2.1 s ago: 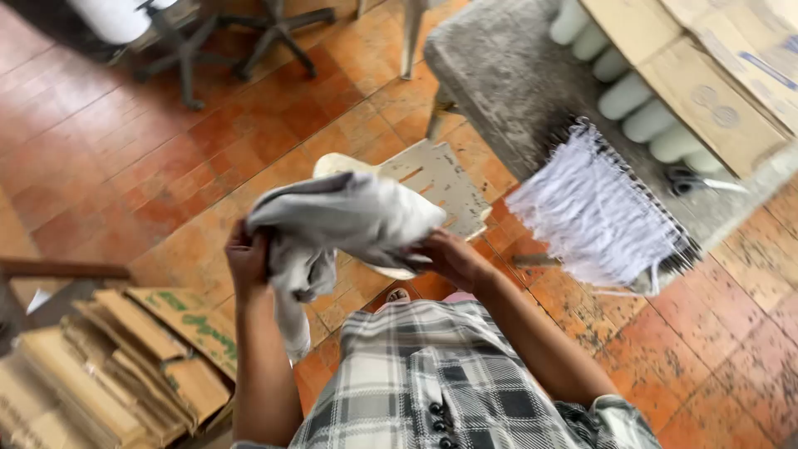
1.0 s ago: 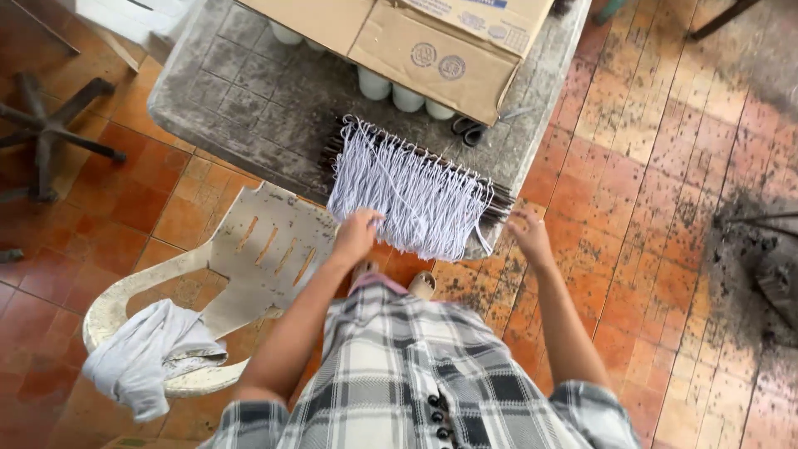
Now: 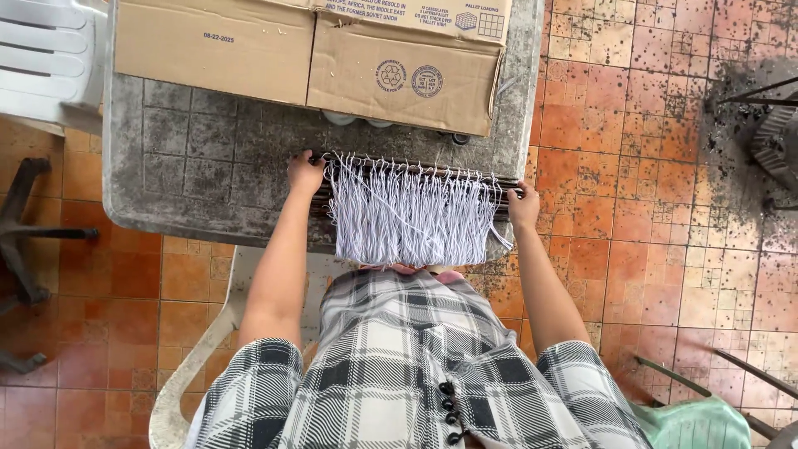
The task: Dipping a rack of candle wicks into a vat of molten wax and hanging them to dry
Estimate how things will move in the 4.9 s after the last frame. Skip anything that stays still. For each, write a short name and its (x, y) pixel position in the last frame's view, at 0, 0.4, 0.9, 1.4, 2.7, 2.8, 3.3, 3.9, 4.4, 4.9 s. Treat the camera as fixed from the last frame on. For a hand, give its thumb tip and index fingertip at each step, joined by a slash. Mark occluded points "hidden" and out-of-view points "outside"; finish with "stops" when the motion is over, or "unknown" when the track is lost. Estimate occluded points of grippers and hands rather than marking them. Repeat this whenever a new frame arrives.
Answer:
wooden rod with white candle wicks: hidden hidden hidden (421, 170) (419, 162) (422, 172) (504, 248) (782, 390) outside outside
left hand: (323, 159)/(309, 154) (324, 159)/(312, 155) (323, 156)/(315, 148) (323, 164)/(321, 160) (310, 143)/(307, 143) (313, 157)/(310, 152) (392, 198)/(395, 191) (689, 293)/(688, 290) outside outside
right hand: (510, 191)/(520, 183) (509, 188)/(519, 183) (507, 182)/(519, 177) (515, 180)/(519, 180) (523, 177)/(530, 175) (530, 188)/(538, 186) (623, 301)/(624, 303) outside outside outside

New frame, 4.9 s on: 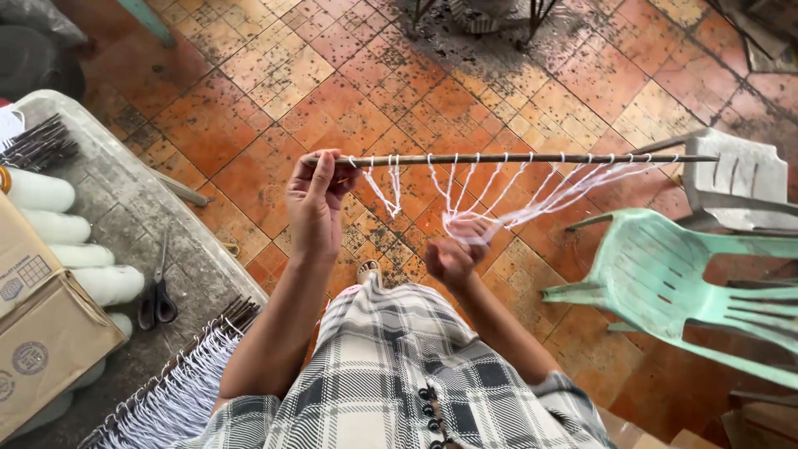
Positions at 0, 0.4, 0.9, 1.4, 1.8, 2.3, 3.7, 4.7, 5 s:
wooden rod with white candle wicks: (509, 158) (475, 71) outside outside outside outside outside outside outside
left hand: (324, 158)/(332, 155) (301, 74)/(311, 77) outside outside outside outside outside outside outside
right hand: (425, 236)/(440, 243) (445, 221)/(449, 217) (624, 80)/(589, 78) outside outside outside outside outside outside

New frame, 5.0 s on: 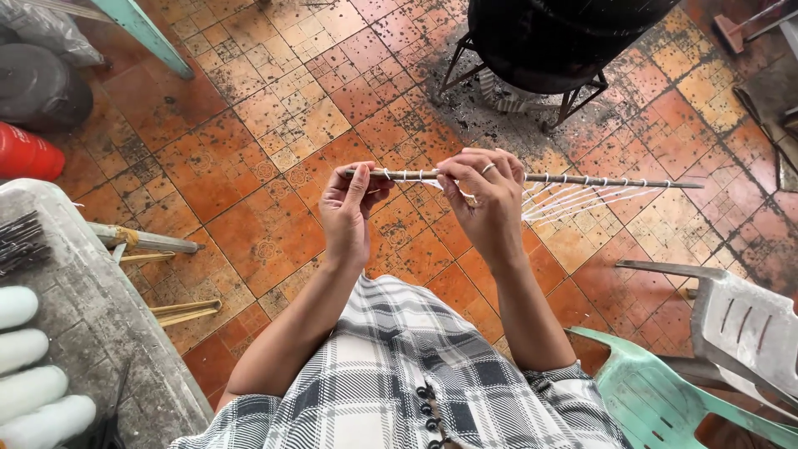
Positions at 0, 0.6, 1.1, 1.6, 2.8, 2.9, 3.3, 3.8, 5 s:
wooden rod with white candle wicks: (521, 178) (540, 179) (546, 175) (538, 165) (473, 155) (470, 152) (469, 146) (449, 130) outside
left hand: (361, 170)/(369, 169) (367, 170)/(373, 168) (366, 169)/(370, 164) (355, 163)/(361, 160) (309, 148)/(312, 149) (303, 148)/(307, 150) (281, 141)/(288, 141) (253, 122)/(262, 122) outside
right hand: (439, 175)/(439, 170) (402, 234)/(411, 224) (377, 210)/(380, 203) (408, 248)/(399, 237) (549, 185)/(574, 164) (541, 186)/(559, 166) (466, 194)/(470, 176) (447, 220)/(447, 216) (415, 163)/(419, 161)

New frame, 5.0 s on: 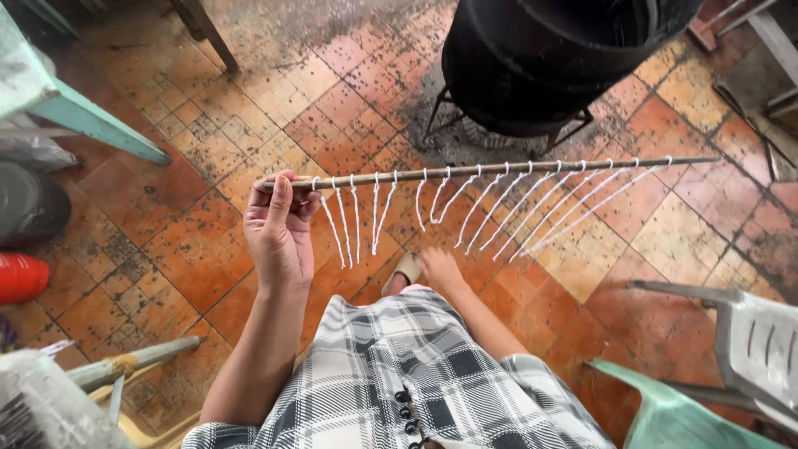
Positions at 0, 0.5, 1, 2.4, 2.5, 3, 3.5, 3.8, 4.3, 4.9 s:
wooden rod with white candle wicks: (486, 170) (481, 59) (470, 11) outside outside outside outside outside outside outside
left hand: (277, 181)/(285, 177) (333, 42)/(336, 43) outside outside outside outside outside outside outside outside
right hand: (418, 262)/(421, 257) (593, 132)/(591, 128) (607, 71)/(593, 71) outside outside outside outside outside outside outside

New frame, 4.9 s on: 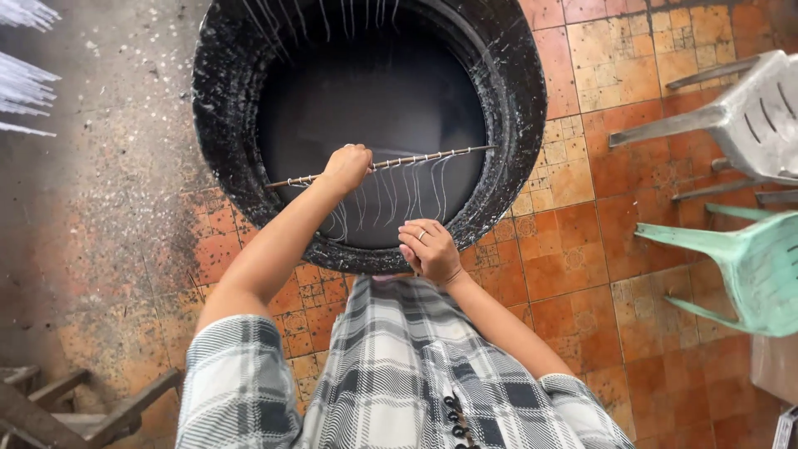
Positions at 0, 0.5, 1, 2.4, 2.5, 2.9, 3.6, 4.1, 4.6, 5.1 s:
wooden rod with white candle wicks: (379, 166) (387, 185) (386, 175) (394, 178) (392, 176) (392, 166) (398, 158) stops
left hand: (367, 173)/(363, 165) (375, 195)/(371, 188) (374, 183)/(371, 177) (381, 185)/(378, 179) (377, 184)/(374, 178) (377, 173)/(374, 167) (381, 165)/(380, 158) stops
right hand: (402, 248)/(398, 236) (402, 235)/(403, 235) (404, 233)/(405, 235) (408, 230)/(409, 234) (408, 231)/(410, 235) (409, 227)/(411, 232) (410, 224)/(411, 229) (412, 224)/(413, 228) stops

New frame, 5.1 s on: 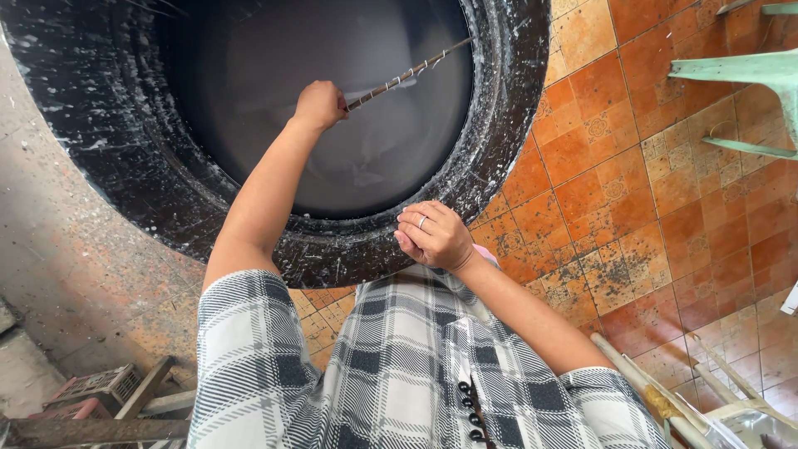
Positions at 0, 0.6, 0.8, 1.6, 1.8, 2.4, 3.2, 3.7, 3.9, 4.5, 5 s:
wooden rod with white candle wicks: (363, 100) (364, 127) (362, 116) (370, 127) (368, 124) (358, 118) (332, 143) (297, 192) (303, 253) (312, 276) (325, 263)
left hand: (347, 119)/(340, 111) (342, 146)/(339, 137) (344, 131)/(338, 123) (352, 140)/(349, 132) (347, 137)/(345, 129) (338, 129)/(337, 124) (285, 147)/(295, 141) (260, 156)/(257, 153) (268, 251)/(236, 251) (83, 390)/(95, 360) (76, 374)/(98, 355)
right hand: (398, 233)/(402, 229) (399, 237)/(403, 232) (399, 237)/(403, 232) (397, 235)/(401, 230) (397, 234)/(401, 229) (396, 233)/(401, 231) (373, 221)/(373, 175) (362, 240)/(352, 224) (364, 248)/(354, 232) (388, 245)/(348, 233) (399, 240)/(372, 219)

